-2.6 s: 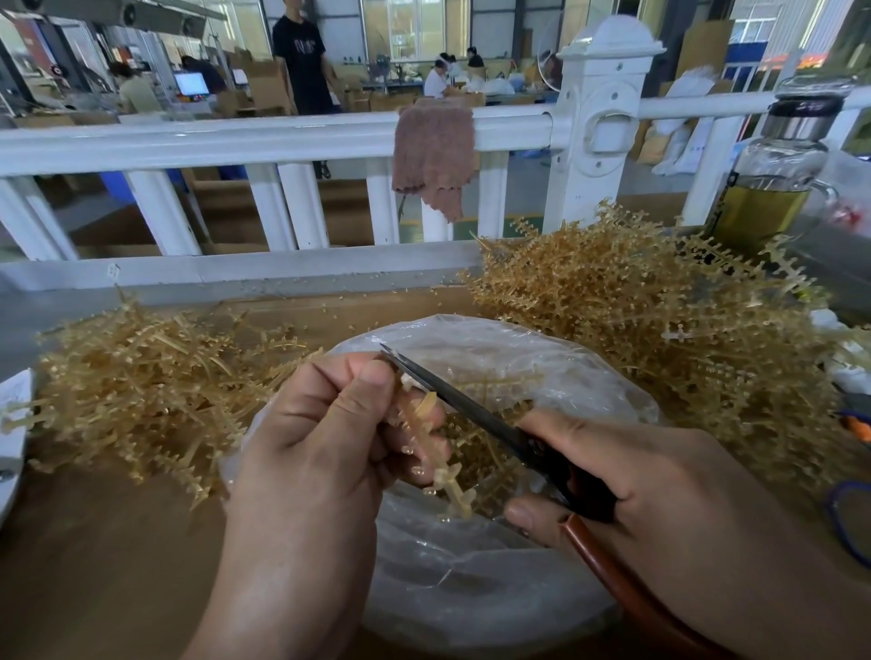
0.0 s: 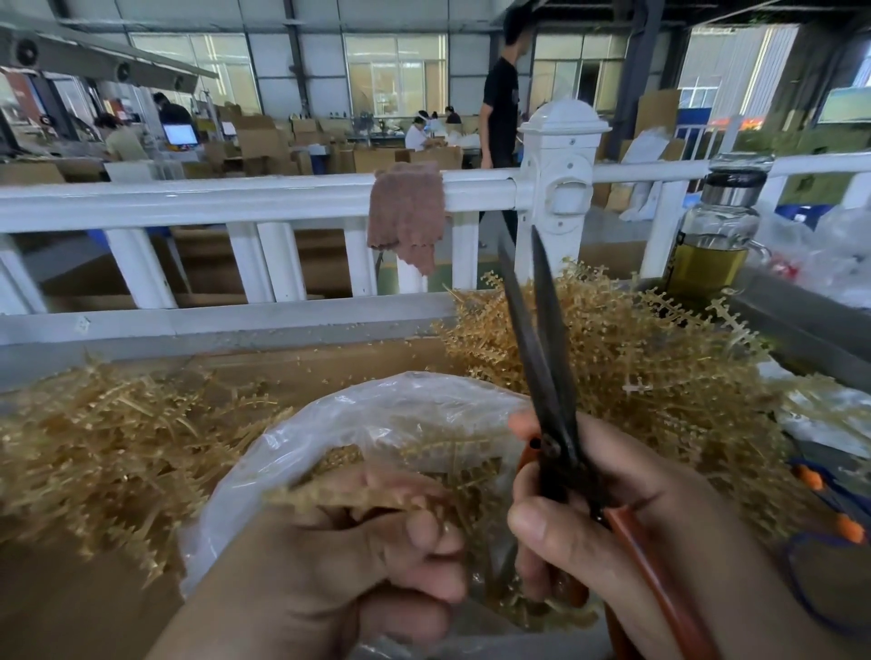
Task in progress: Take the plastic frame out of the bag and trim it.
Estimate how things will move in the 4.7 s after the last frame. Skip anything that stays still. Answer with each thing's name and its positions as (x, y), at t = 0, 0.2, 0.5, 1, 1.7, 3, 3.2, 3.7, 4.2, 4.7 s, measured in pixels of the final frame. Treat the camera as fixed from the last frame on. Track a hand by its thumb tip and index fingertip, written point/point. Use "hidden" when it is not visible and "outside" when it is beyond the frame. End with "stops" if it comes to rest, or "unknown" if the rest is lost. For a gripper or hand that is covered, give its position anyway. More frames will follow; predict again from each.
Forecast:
red-handled scissors: hidden (526, 488) (497, 512) (484, 526) (498, 520) (514, 520) stops
single-stem amber plastic frame: (357, 499) (337, 434) (302, 427) (257, 416) (259, 413) (273, 412) (275, 412) (280, 415) stops
left hand: (475, 600)/(458, 548) (443, 518)/(396, 489) (356, 445)/(355, 480) (328, 427)/(334, 459) (368, 449)/(355, 459) (377, 440)/(359, 477) (348, 446)/(355, 479) (354, 451)/(357, 487) (386, 466)/(357, 489) (364, 458)/(360, 489)

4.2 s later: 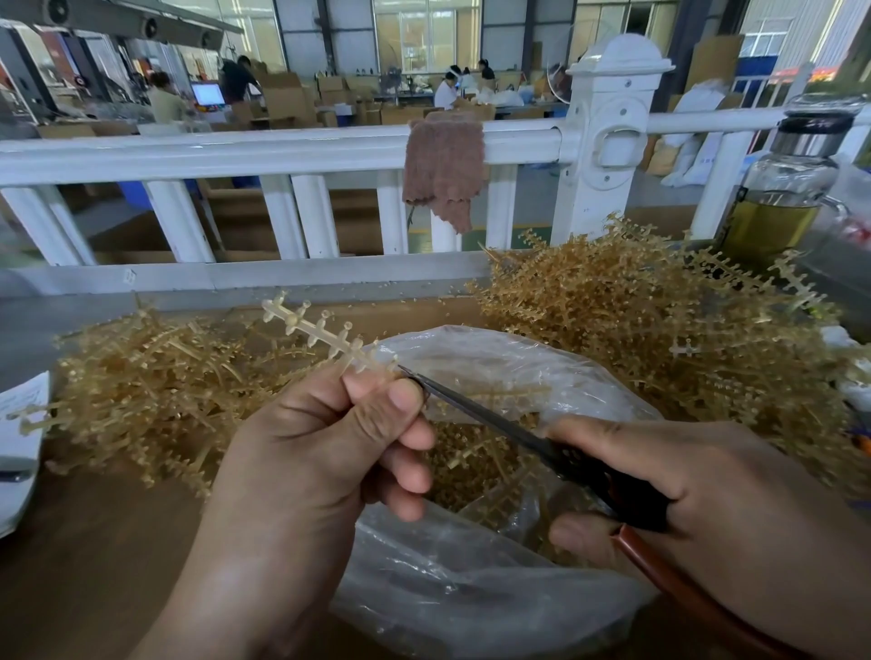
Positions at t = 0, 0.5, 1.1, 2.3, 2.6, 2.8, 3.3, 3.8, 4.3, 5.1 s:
red-handled scissors: (566, 460) (567, 463) (564, 469) (558, 466) (556, 466) (552, 466) (555, 463) (557, 470) stops
single-stem amber plastic frame: (338, 343) (341, 345) (352, 349) (350, 358) (352, 359) (352, 358) (371, 362) (376, 371) (384, 379) (394, 385)
left hand: (441, 401)/(410, 424) (420, 391)/(415, 423) (424, 403)/(415, 429) (388, 380)/(394, 403) (410, 376)/(393, 405) (391, 368)/(391, 403) (399, 387)/(413, 413) (416, 390)/(412, 422) (392, 380)/(422, 393) (411, 383)/(398, 408)
right hand: (557, 561)/(515, 438) (557, 533)/(525, 441) (553, 556)/(512, 439) (541, 530)/(518, 448) (556, 525)/(518, 452) (559, 551)/(507, 437) (554, 558)/(510, 424) (541, 536)/(527, 468) (558, 540)/(538, 460) (540, 550)/(520, 425)

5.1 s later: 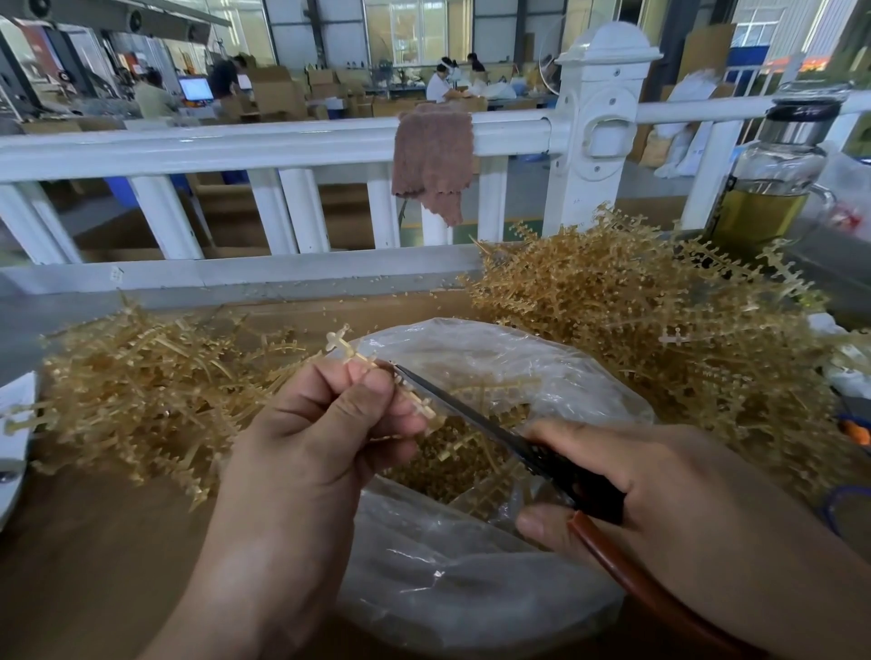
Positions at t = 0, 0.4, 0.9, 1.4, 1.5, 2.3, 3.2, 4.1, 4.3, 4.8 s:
red-handled scissors: (539, 457) (538, 457) (538, 457) (536, 460) (533, 461) (542, 459) (543, 470) (544, 475) (551, 462) (568, 430)
single-stem amber plastic frame: (382, 376) (390, 380) (392, 380) (393, 384) (389, 386) (410, 400) (412, 411) (402, 415) (379, 406) (351, 303)
clear plastic bag: (444, 483) (444, 483) (444, 483) (444, 483) (444, 483) (444, 483) (444, 483) (444, 483) (441, 484) (453, 458)
left hand: (399, 373)/(386, 398) (385, 379)/(399, 401) (390, 384)/(401, 404) (392, 387)/(402, 408) (390, 387)/(403, 407) (389, 383)/(408, 411) (390, 392)/(408, 419) (410, 395)/(395, 421) (376, 381)/(377, 399) (365, 298)/(373, 322)
right hand: (528, 535)/(510, 413) (526, 534)/(508, 427) (527, 528)/(503, 425) (524, 520)/(499, 435) (515, 529)/(497, 438) (530, 531)/(500, 419) (536, 523)/(523, 462) (528, 532)/(514, 480) (537, 514)/(510, 461) (552, 470)/(526, 429)

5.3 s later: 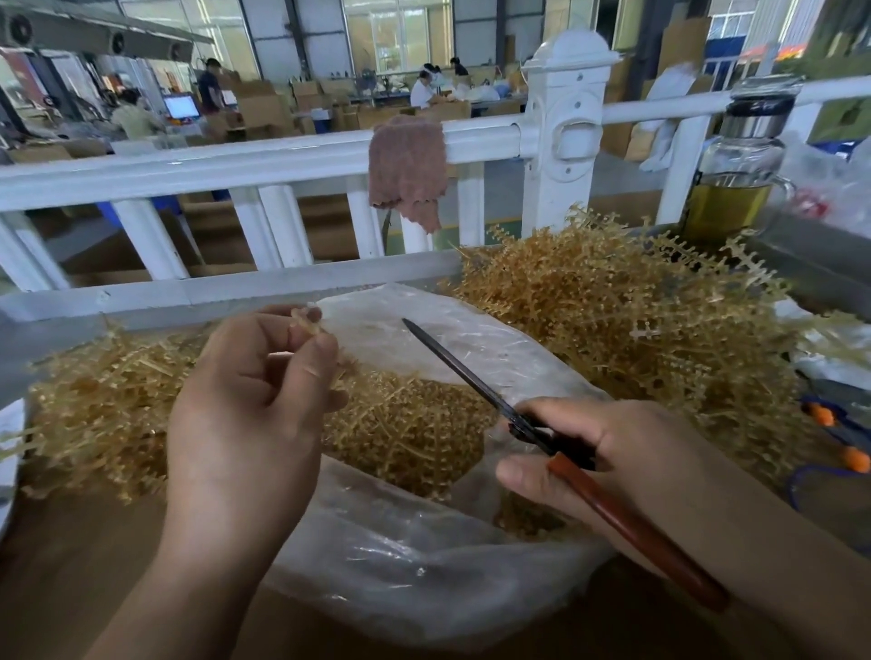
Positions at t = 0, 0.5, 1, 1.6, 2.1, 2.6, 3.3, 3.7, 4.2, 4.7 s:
red-handled scissors: (525, 429) (519, 452) (507, 448) (508, 451) (507, 467) (499, 465) (501, 457) (499, 458) (497, 453) (505, 455)
single-stem amber plastic frame: (321, 340) (394, 404) (392, 402) (402, 406) (410, 420) (401, 423) (403, 422) (413, 427) (404, 415) (412, 419)
left hand: (324, 330)/(328, 356) (377, 382)/(386, 398) (372, 379)/(390, 399) (381, 391)/(396, 404) (385, 399)/(398, 415) (382, 398)/(390, 413) (391, 407)/(403, 424) (393, 385)/(396, 406) (356, 380)/(389, 404) (363, 385)/(392, 407)
right hand: (502, 460)/(500, 438) (492, 503)/(512, 474) (502, 514)/(493, 422) (498, 516)/(492, 422) (483, 515)/(491, 469) (478, 517)/(493, 461) (481, 517)/(491, 453) (483, 518)/(491, 442) (491, 528)/(476, 424) (480, 512)/(480, 438)

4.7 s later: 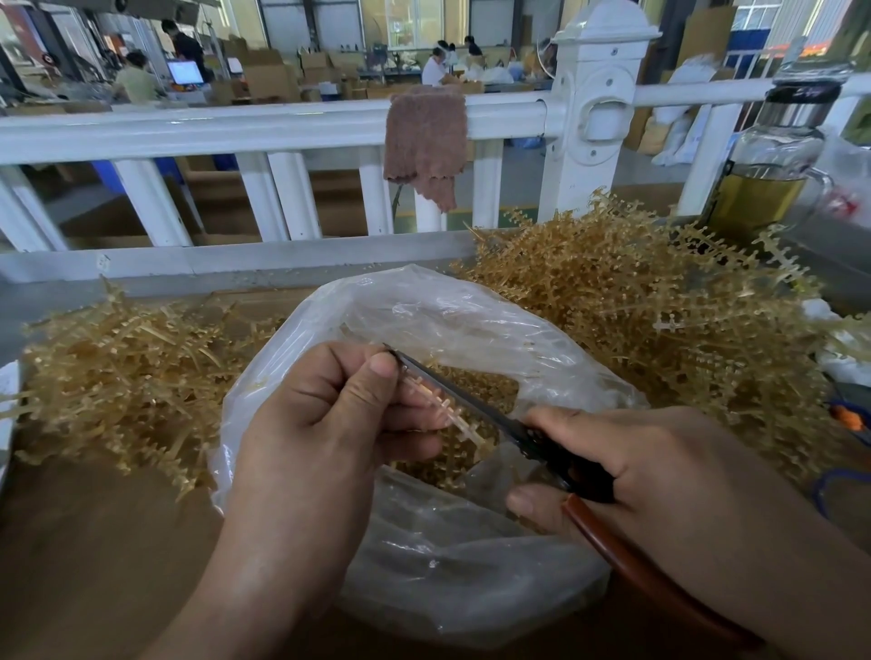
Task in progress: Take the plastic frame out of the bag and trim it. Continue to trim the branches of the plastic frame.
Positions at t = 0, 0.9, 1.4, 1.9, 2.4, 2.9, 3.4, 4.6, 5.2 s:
red-handled scissors: (536, 444) (531, 444) (539, 441) (550, 423) (537, 433) (540, 431) (561, 403) (595, 367) (590, 374)
single-stem amber plastic frame: (435, 400) (408, 404) (195, 275) hidden hidden hidden hidden hidden hidden
three-stem amber plastic frame: hidden hidden (415, 407) (415, 407) (413, 419) (416, 419) (434, 413) (399, 362) (354, 364)
left hand: (384, 361)/(415, 386) (371, 354)/(392, 392) (153, 288)/(171, 316) (415, 404)/(405, 358) (386, 425)/(383, 415) (392, 413)/(399, 376) (416, 418)/(410, 356) (348, 356)/(351, 353) (296, 328)/(299, 341)
right hand: (512, 503)/(505, 424) (510, 515)/(498, 425) (526, 497)/(513, 431) (532, 462)/(527, 426) (515, 480)/(516, 425) (518, 469)/(529, 433) (532, 438)/(530, 381) (559, 407)/(544, 345) (562, 416)/(538, 341)

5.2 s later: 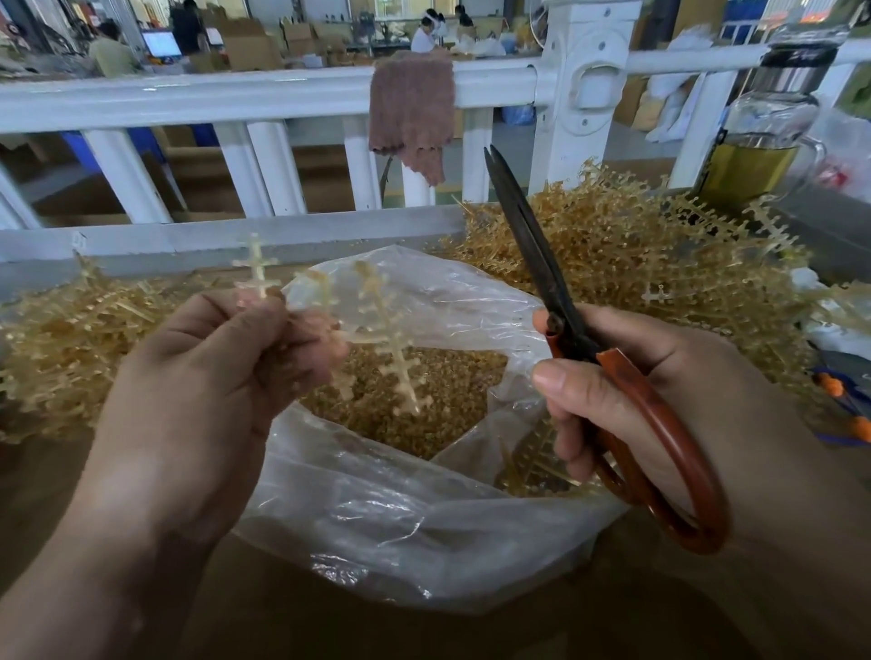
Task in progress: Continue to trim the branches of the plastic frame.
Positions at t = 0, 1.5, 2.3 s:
red-handled scissors: (572, 336) (582, 317) (601, 290)
three-stem amber plastic frame: (331, 331) (405, 353) (427, 331)
left hand: (275, 299)/(278, 311) (354, 337)/(347, 325) (340, 313)/(381, 313)
right hand: (542, 377)/(521, 305) (539, 384)/(527, 300) (562, 351)/(555, 265)

